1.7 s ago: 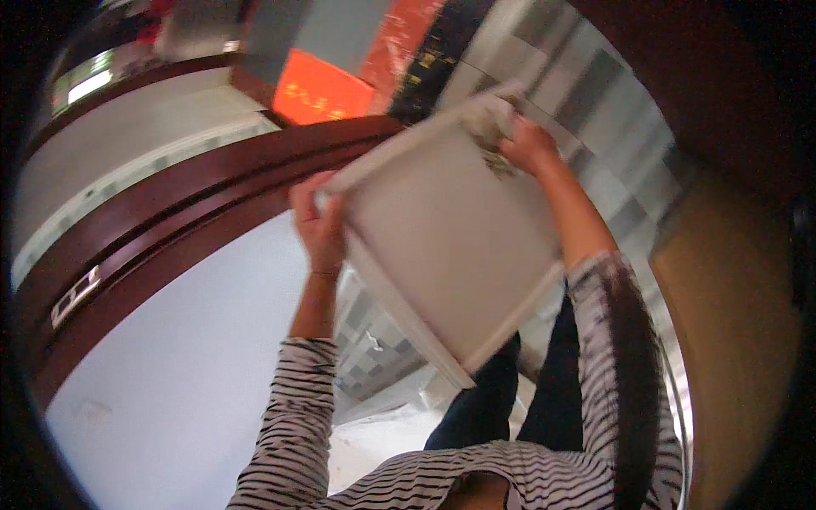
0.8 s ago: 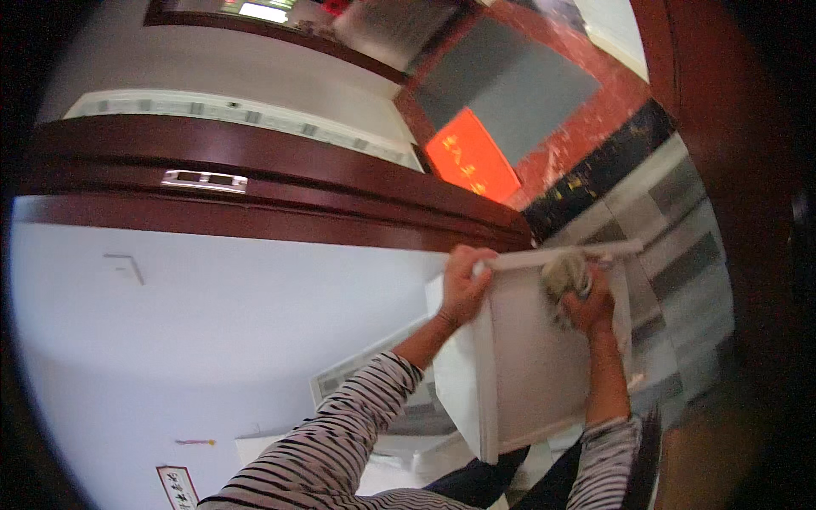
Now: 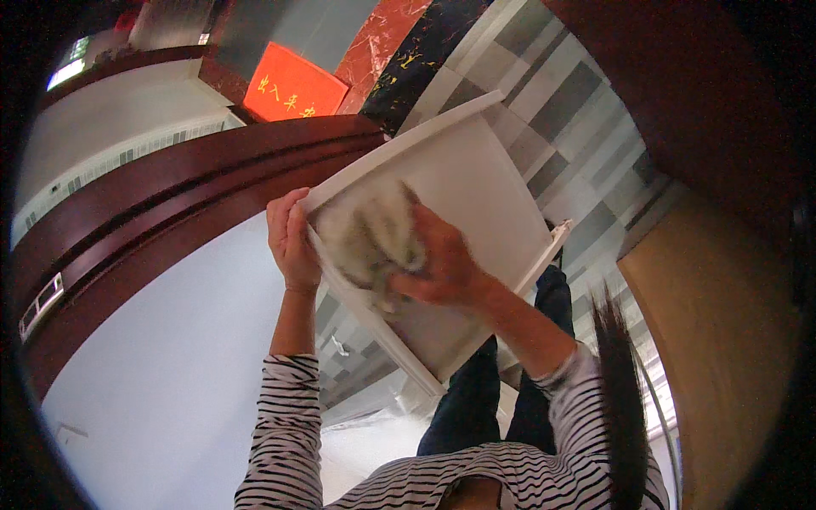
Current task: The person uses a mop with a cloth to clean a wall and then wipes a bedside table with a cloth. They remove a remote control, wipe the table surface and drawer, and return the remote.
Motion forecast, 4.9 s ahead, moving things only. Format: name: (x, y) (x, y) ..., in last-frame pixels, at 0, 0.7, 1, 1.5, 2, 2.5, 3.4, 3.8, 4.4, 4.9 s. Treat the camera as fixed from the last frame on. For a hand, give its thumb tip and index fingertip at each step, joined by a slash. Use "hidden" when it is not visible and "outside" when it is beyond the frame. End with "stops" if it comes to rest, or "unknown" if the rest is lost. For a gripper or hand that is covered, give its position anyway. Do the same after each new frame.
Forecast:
white bedside table: (446, 204) (433, 231) (438, 229) (435, 232) (427, 239) (424, 243) (421, 247) (420, 252) (412, 263) (412, 265)
beige cleaning cloth: (374, 240) (497, 89) (571, 153) (494, 226) (504, 304) (555, 238) (522, 274) (586, 270) (513, 279) (471, 321)
left hand: (296, 212)/(305, 194) (308, 212)/(305, 189) (308, 207)/(305, 184) (293, 207)/(292, 189) (288, 214)/(287, 197) (290, 213)/(290, 197) (292, 213)/(291, 196) (291, 213)/(289, 196) (299, 208)/(300, 191) (303, 210)/(303, 194)
right hand: (395, 271)/(391, 221) (498, 98)/(519, 89) (576, 156)/(578, 153) (480, 246)/(501, 213) (500, 344)/(518, 301) (553, 251)/(574, 231) (530, 299)/(526, 268) (581, 290)/(590, 253) (528, 310)/(522, 282) (497, 352)/(488, 317)

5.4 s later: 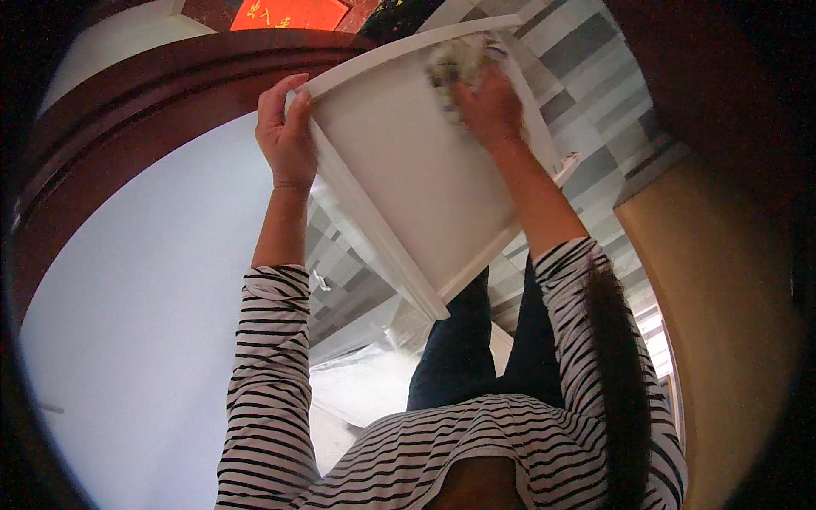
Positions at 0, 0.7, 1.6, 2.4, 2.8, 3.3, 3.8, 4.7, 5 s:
white bedside table: (421, 166) (444, 120) (428, 154) (429, 151) (428, 157) (432, 198) (429, 149) stops
beige cleaning cloth: (456, 70) (350, 146) (542, 150) (546, 189) (456, 70) (362, 140) (466, 70) (605, 179) (551, 167)
left hand: (304, 92)/(306, 78) (297, 97)/(302, 85) (290, 104)/(295, 92) (289, 105)/(294, 93) (287, 101)/(299, 90) (259, 111)/(289, 87) (294, 103)/(288, 87) (272, 112)/(269, 95) (272, 111)/(266, 94)
right hand: (462, 84)/(482, 69) (383, 173)/(366, 133) (549, 135)/(552, 122) (549, 181)/(552, 169) (449, 61)/(468, 58) (372, 154)/(355, 122) (461, 78)/(468, 65) (602, 169)/(612, 164) (559, 183)/(556, 159)

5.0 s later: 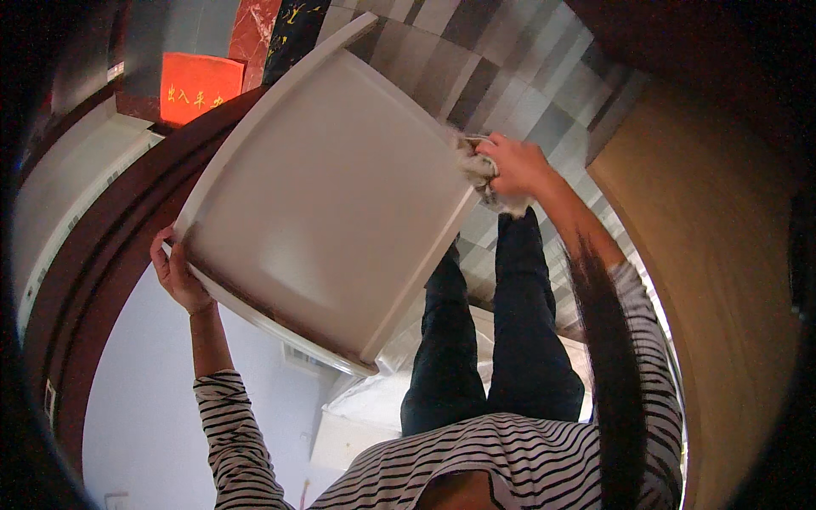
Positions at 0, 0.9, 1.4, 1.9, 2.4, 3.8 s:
white bedside table: (329, 204) (325, 209) (324, 215) (305, 225) (295, 233) (284, 251)
beige cleaning cloth: (477, 166) (473, 140) (429, 60) (299, 64) (557, 173) (155, 171)
left hand: (176, 246)/(167, 230) (178, 246)/(169, 232) (187, 245)/(179, 232) (191, 250)/(183, 234) (191, 238)/(181, 227) (225, 172)/(177, 174)
right hand: (490, 181)/(480, 154) (507, 177)/(492, 143) (444, 95)/(449, 56) (310, 66)/(312, 43) (561, 149)/(583, 130) (176, 174)/(151, 153)

